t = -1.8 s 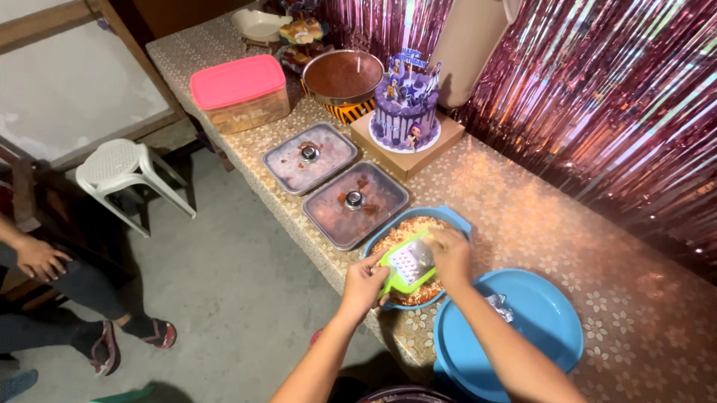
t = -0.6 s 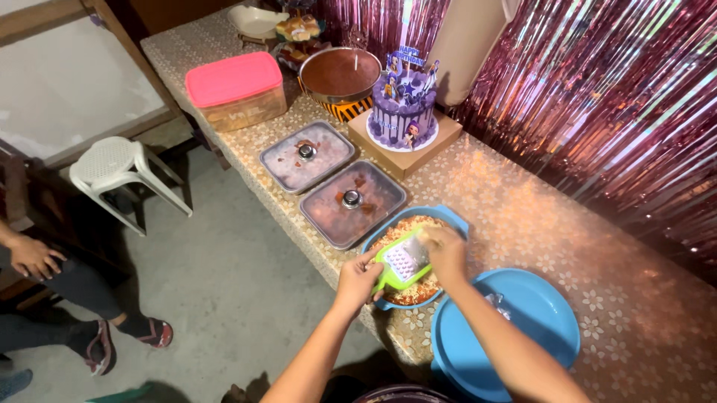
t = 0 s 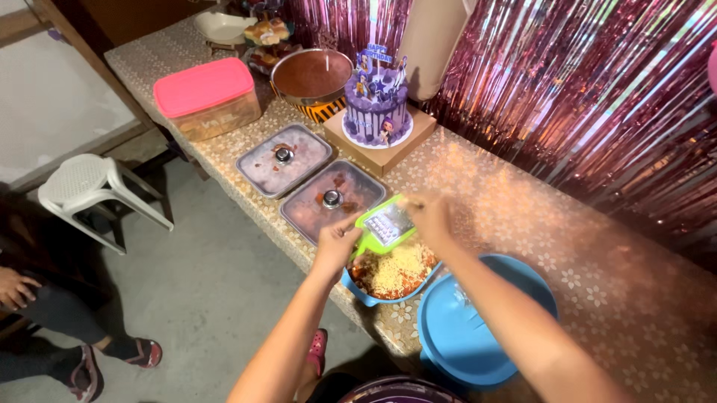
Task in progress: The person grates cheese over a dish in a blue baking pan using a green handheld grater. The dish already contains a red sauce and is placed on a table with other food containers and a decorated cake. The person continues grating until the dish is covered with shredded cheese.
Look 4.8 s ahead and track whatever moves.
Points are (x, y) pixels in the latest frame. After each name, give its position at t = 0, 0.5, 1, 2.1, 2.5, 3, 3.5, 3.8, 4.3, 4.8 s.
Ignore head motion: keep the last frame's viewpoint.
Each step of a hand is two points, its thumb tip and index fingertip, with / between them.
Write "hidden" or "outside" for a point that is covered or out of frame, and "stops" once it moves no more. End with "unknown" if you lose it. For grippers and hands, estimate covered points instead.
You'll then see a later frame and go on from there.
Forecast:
green handheld grater: (387, 225) (377, 222) (358, 237) (379, 235) (390, 235) (368, 241) (369, 245) (376, 251) (380, 253) (390, 246)
small piece of cheese: (406, 206) (385, 213) (372, 217) (394, 221) (402, 222) (377, 226) (382, 229) (392, 231) (399, 227) (406, 225)
left hand: (361, 231)/(366, 214) (356, 227)/(360, 210) (334, 237)/(342, 227) (356, 233)/(360, 232) (366, 231)/(368, 227) (347, 238)/(347, 233) (346, 248)/(351, 238) (351, 253)/(354, 239) (363, 253)/(368, 238) (367, 244)/(369, 236)
right hand: (401, 204)/(401, 196) (385, 218)/(383, 207) (369, 220)/(367, 210) (395, 222)/(392, 218) (399, 224)/(397, 214) (379, 229)/(377, 218) (382, 231)/(381, 224) (387, 229)/(386, 221) (393, 244)/(395, 238) (401, 222)/(403, 215)

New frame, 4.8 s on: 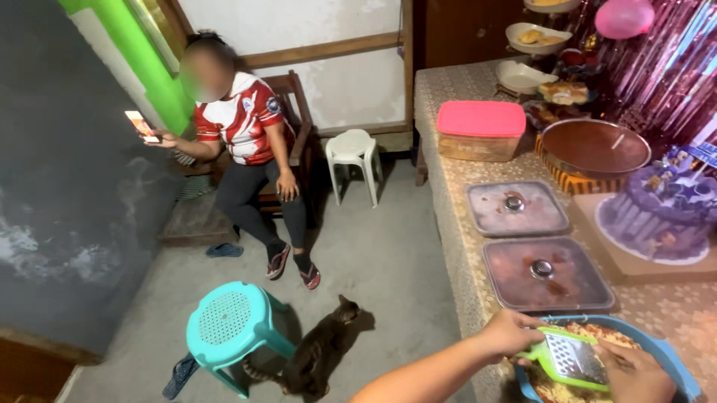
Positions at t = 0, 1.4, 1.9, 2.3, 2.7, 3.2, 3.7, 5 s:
green handheld grater: (571, 358) (559, 350) (559, 362) (562, 352) (557, 342) (537, 326) (533, 335) (527, 344)
small piece of cheese: (602, 350) (585, 341) (583, 357) (592, 353) (591, 340) (557, 330) (564, 337) (553, 349)
left hand: (544, 336)/(549, 330) (530, 330)/(537, 322) (531, 340)/(543, 335) (530, 331)/(541, 323) (520, 320)/(531, 312) (509, 306)/(520, 301) (503, 311)/(512, 307) (502, 319)/(513, 317)
right hand: (596, 344)/(604, 337) (581, 338)/(585, 334) (586, 358)/(591, 354) (592, 355)/(595, 350) (588, 342)/(591, 337) (559, 334)/(559, 327) (560, 339)/(561, 332) (550, 350)/(550, 344)

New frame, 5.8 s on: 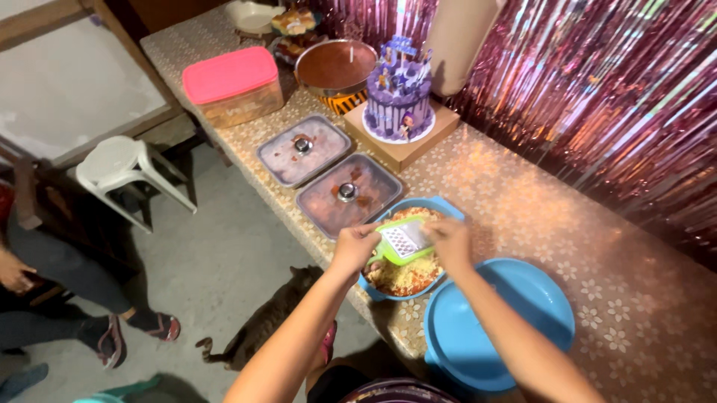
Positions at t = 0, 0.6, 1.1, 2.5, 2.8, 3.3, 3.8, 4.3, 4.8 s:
green handheld grater: (404, 240) (424, 223) (423, 220) (426, 224) (418, 223) (417, 226) (415, 229) stops
small piece of cheese: (427, 227) (443, 209) hidden (445, 208) (438, 209) (437, 216) (426, 216) (434, 216) (427, 222)
left hand: (380, 235)/(390, 227) (403, 220)/(405, 208) (408, 214)/(407, 206) (397, 221)/(409, 213) (395, 220)/(405, 212) (395, 223)/(407, 212) stops
right hand: (425, 230)/(427, 225) (436, 206)/(439, 201) (436, 216)/(437, 211) (443, 218)/(440, 206) (437, 215)/(436, 205) (444, 225)/(438, 210) (435, 225)/(424, 213) (437, 222)/(435, 214) (435, 229)/(425, 219)

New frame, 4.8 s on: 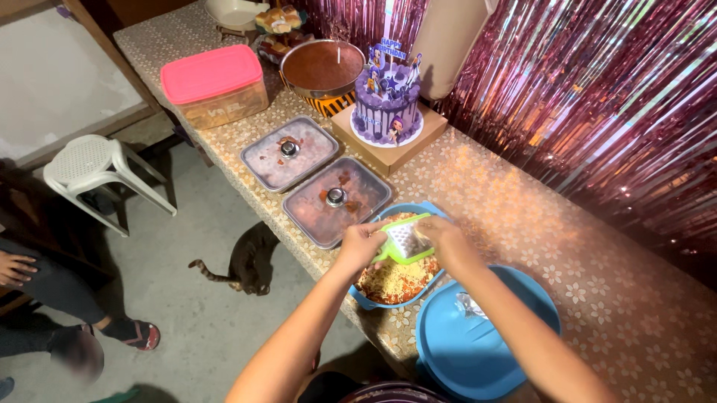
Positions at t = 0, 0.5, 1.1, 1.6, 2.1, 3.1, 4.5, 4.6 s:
right hand: (425, 237)/(415, 227) (434, 235)/(422, 226) (432, 246)/(419, 232) (429, 254)/(419, 234) (418, 257)/(415, 234) (407, 249)/(405, 230) stops

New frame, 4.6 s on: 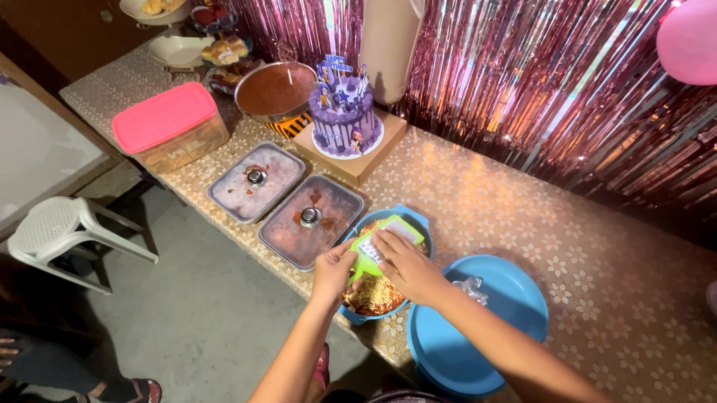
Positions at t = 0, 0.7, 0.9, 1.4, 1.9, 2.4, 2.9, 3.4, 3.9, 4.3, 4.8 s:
left hand: (356, 252)/(362, 238) (354, 254)/(359, 240) (353, 256)/(358, 242) (350, 253)/(355, 240) (354, 257)/(359, 242) (351, 256)/(358, 242) (355, 257)/(361, 241) (355, 260)/(359, 244) (358, 243)/(360, 226) (361, 238)/(366, 223) (356, 241)/(361, 227)
right hand: (381, 263)/(377, 236) (388, 252)/(384, 229) (391, 250)/(387, 224) (386, 250)/(381, 226) (389, 253)/(384, 229) (387, 249)/(383, 226) (383, 252)/(383, 226) (386, 244)/(388, 217) (384, 229)/(387, 204) (388, 217)/(392, 193) (382, 230)/(384, 202)

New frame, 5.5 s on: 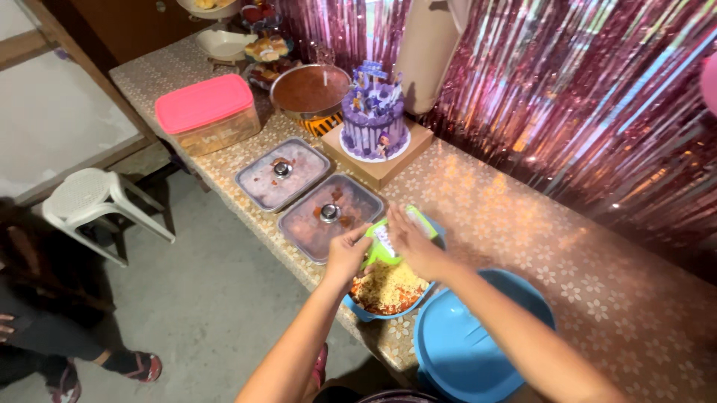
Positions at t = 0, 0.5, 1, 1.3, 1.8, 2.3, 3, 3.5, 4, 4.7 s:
green handheld grater: (392, 237) (393, 240) (377, 248) (369, 253) (372, 253) (388, 245) (409, 229) (421, 230) (438, 229) (414, 218)
left hand: (372, 238)/(376, 224) (373, 241)/(376, 226) (350, 254)/(354, 238) (346, 260)/(349, 243) (347, 257)/(348, 240) (382, 229)/(394, 236) (357, 259)/(365, 259) stops
right hand: (394, 230)/(394, 206) (400, 222)/(408, 196) (401, 237)/(395, 222) (390, 268)/(385, 244) (413, 249)/(413, 248) (395, 262)/(391, 231) (418, 233)/(428, 238) (432, 233)/(437, 233) (448, 236)/(457, 241) (426, 224)/(427, 224)

